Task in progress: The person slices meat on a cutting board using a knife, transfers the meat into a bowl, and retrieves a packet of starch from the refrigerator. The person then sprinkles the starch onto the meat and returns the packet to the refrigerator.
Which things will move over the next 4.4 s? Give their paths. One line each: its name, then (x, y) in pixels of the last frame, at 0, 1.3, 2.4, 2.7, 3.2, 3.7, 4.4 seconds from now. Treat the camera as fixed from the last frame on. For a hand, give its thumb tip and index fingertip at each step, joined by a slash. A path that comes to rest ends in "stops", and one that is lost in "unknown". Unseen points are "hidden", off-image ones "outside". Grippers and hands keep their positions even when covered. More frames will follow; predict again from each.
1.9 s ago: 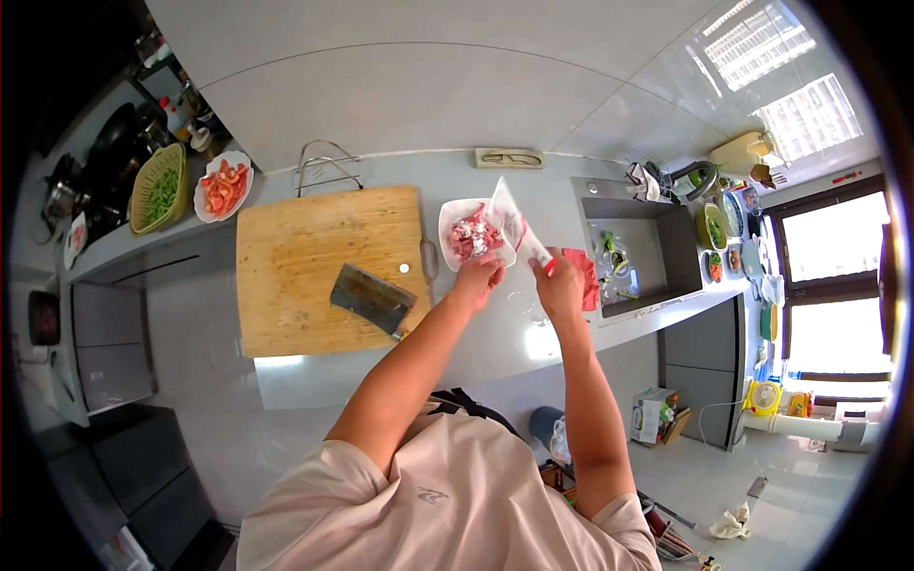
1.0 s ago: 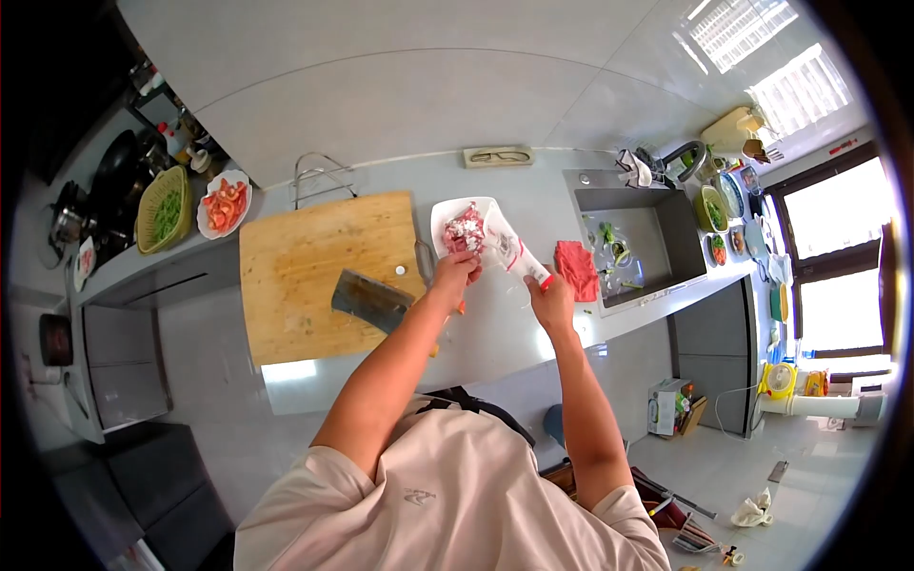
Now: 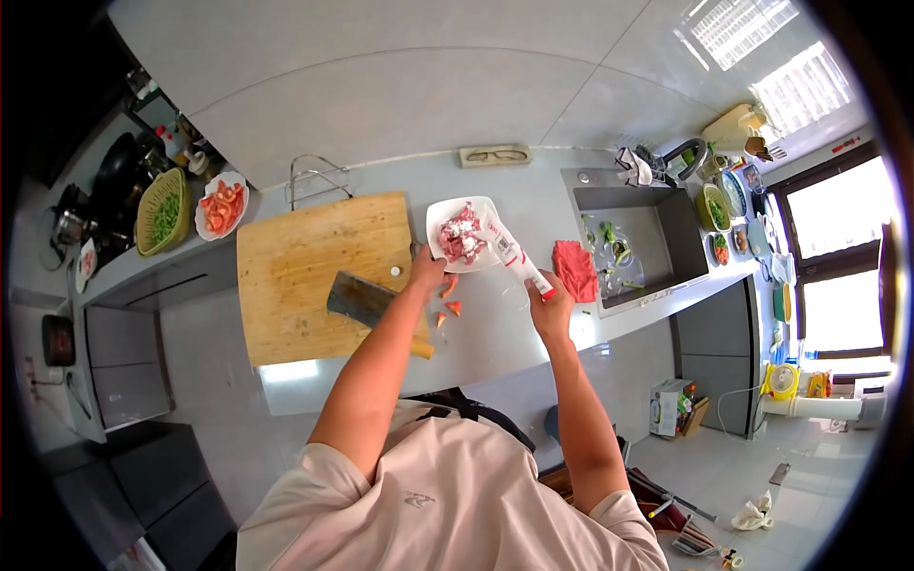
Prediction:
white starch pouch with red trim: (513, 253) (507, 255) (512, 257) (511, 258) (508, 267) (502, 272) (522, 239)
left hand: (444, 259)/(445, 247) (446, 255)/(443, 248) (446, 259)/(444, 253) (445, 259)/(442, 254) (441, 257)/(443, 250) (439, 259)/(441, 250) (470, 259)/(464, 250)
right hand: (531, 283)/(535, 274) (527, 285)/(531, 275) (530, 294)/(535, 284) (529, 296)/(534, 286) (522, 300)/(527, 293) (516, 301)/(522, 293) (530, 271)/(544, 267)

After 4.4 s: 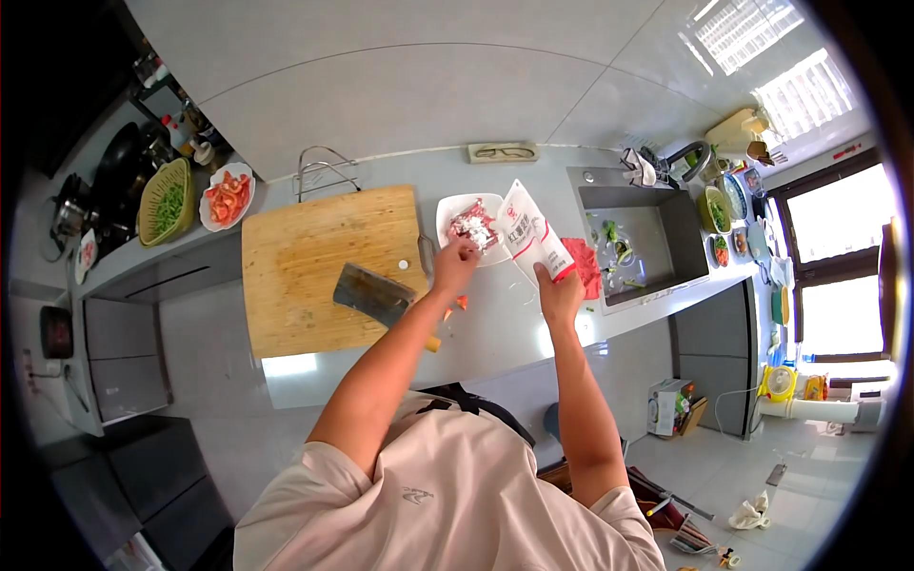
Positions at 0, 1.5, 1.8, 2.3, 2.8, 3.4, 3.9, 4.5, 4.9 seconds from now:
white starch pouch with red trim: (531, 234) (524, 232) (520, 246) (523, 244) (522, 250) (522, 257) stops
left hand: (479, 253)/(472, 245) (482, 252)/(482, 246) (452, 240)/(444, 227) (447, 250)/(440, 234) stops
right hand: (539, 266)/(553, 263) (535, 263)/(543, 255) (531, 267)/(537, 258) (534, 269)/(541, 260) (535, 273)/(543, 265) (533, 285)/(541, 276) stops

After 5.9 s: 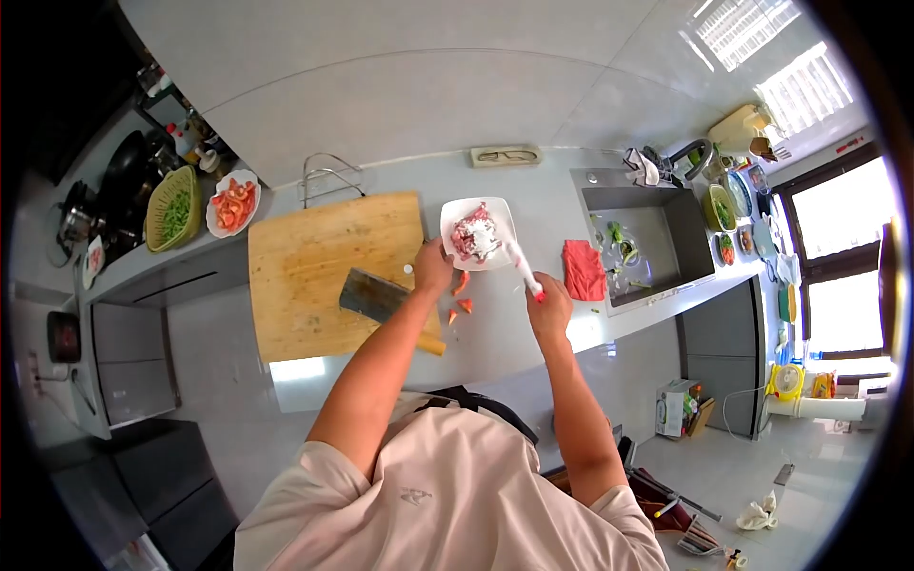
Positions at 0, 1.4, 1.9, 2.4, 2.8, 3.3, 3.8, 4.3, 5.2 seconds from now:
white starch pouch with red trim: (520, 264) (524, 261) (520, 266) (524, 263) (508, 243) (502, 241) (421, 239) (353, 244) (356, 241)
small white screw cap: (408, 268) (408, 268) (408, 268) (408, 268) (408, 268) (408, 268) (408, 268) (360, 276) (388, 204)
left hand: (452, 258)/(449, 245) (450, 257)/(449, 245) (450, 255)/(448, 241) (464, 254)/(462, 245) (476, 240)/(475, 240) (473, 226)/(474, 219) (397, 209)/(394, 208) (352, 236)/(350, 232) (350, 232)/(353, 219)
right hand: (530, 286)/(535, 275) (540, 294)/(542, 283) (536, 293)/(541, 283) (527, 287)/(528, 275) (525, 272)/(524, 267) (527, 251)/(527, 248) (434, 251)/(439, 251) (355, 289)/(352, 273) (385, 212)/(382, 200)

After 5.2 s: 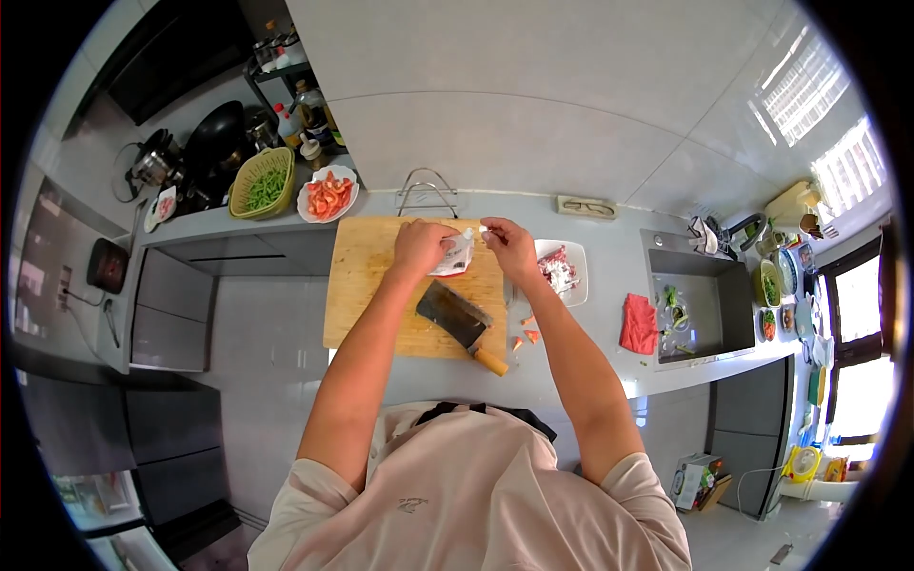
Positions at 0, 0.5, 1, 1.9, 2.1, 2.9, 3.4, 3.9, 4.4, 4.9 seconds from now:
white starch pouch with red trim: (454, 253) (456, 252) (454, 253) (455, 252) (453, 260) (306, 325) (180, 438) (159, 520) (128, 542) hidden
small white screw cap: (483, 228) (473, 230) (473, 233) (474, 230) (444, 235) (317, 261) (167, 390) (142, 489) (110, 520) hidden
left hand: (451, 244)/(455, 233) (450, 242)/(457, 235) (448, 243)/(455, 240) (448, 240)/(453, 238) (451, 240)/(455, 237) (284, 351)/(269, 336) (187, 464)/(193, 462) (164, 539)/(169, 539) (134, 558)/(138, 557) unknown
right hand: (485, 233)/(484, 223) (475, 231)/(472, 223) (466, 227)/(477, 230) (469, 230)/(479, 231) (468, 233)/(477, 232) (325, 304)/(328, 309) (180, 428)/(182, 425) (145, 505)/(146, 504) (113, 528)/(120, 528) unknown

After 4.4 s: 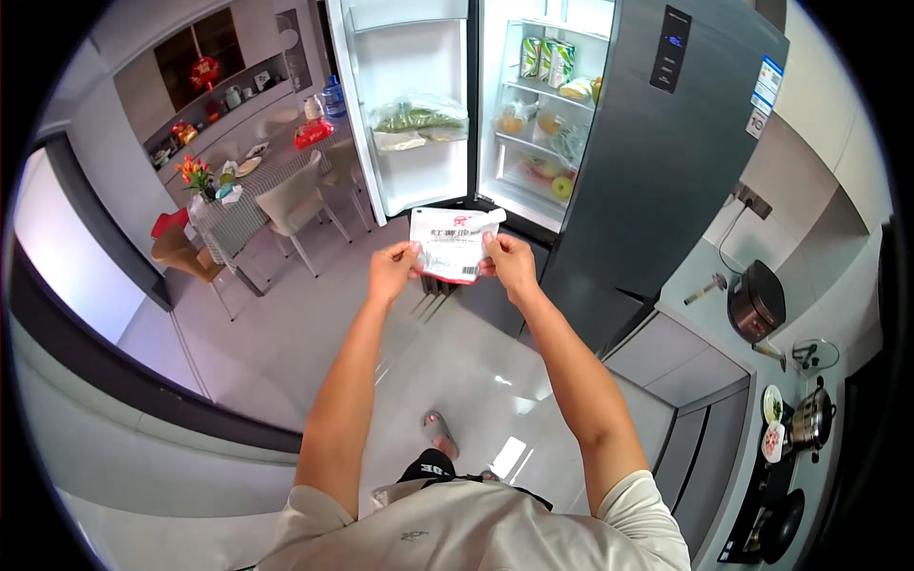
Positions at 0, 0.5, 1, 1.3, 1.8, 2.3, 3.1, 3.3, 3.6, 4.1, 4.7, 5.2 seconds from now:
white starch pouch with red trim: (451, 244) (443, 92) (431, 71) (429, 68) (427, 68) (428, 70) (422, 83) (421, 83) (428, 85) stops
dark grey refrigerator door with white shelves: (410, 97) (410, 97) (410, 97) (410, 97) (410, 97) (410, 97) (410, 97) (410, 97) (410, 97) (420, 86) (415, 102) (424, 113)
left hand: (417, 244)/(420, 249) (415, 111)/(416, 109) (408, 78)/(405, 71) (400, 72)/(400, 72) (419, 78)/(416, 63) (414, 84)/(411, 81) (403, 93)/(411, 84) (400, 95)/(408, 85) (382, 109)/(389, 97) (361, 129)/(365, 116) (378, 121)/(365, 111) (429, 136)/(414, 116)
right hand: (485, 234)/(482, 252) (472, 104)/(478, 100) (448, 80)/(452, 73) (444, 74)/(450, 69) (441, 72)/(435, 65) (436, 86)/(440, 66) (445, 99)/(436, 92) (441, 100)/(432, 92) (416, 130)/(406, 124) (411, 135)/(402, 124) (453, 151)/(443, 131) (480, 165)/(472, 136)

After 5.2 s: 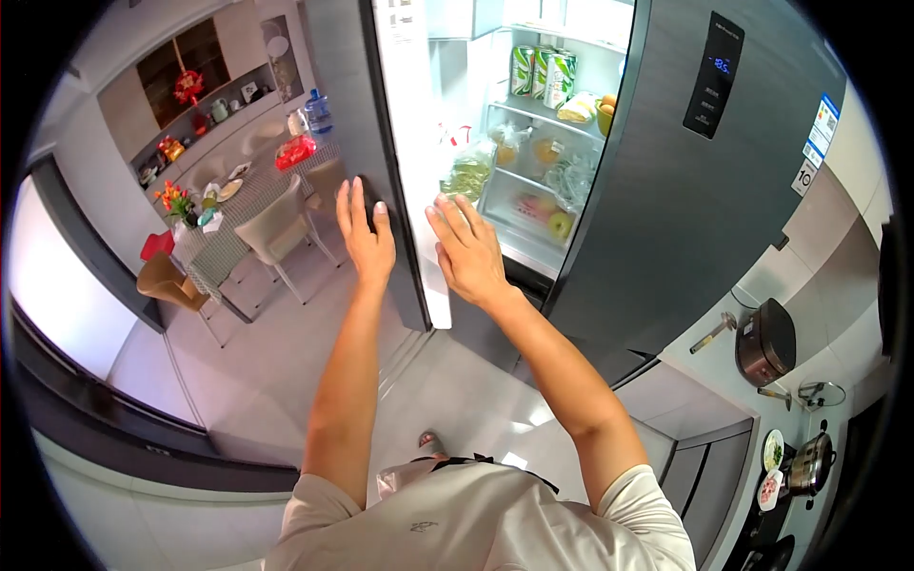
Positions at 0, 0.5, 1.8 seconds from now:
dark grey refrigerator door with white shelves: (397, 143) (493, 145) (518, 113)
left hand: (379, 205)/(358, 180) (463, 205)/(455, 176) (554, 193)/(581, 169)
right hand: (446, 244)/(432, 210) (516, 233)/(524, 198) (591, 217)/(601, 182)

